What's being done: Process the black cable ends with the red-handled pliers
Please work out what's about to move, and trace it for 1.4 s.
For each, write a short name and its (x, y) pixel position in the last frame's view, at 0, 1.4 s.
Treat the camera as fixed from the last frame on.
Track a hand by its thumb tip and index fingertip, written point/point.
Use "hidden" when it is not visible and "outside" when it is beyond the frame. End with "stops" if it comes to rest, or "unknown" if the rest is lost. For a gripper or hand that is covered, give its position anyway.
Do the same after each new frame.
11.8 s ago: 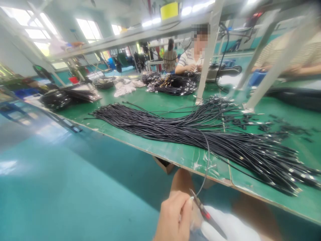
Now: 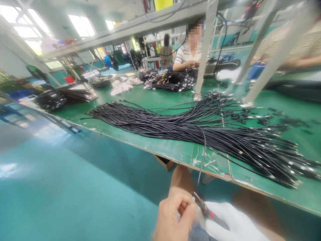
red-handled pliers: (207, 212) (249, 180)
black cable with metal connector: (204, 153) (207, 136)
left hand: (193, 205)/(193, 216) (219, 151)/(225, 159)
right hand: (205, 224)/(203, 231) (241, 179)/(235, 182)

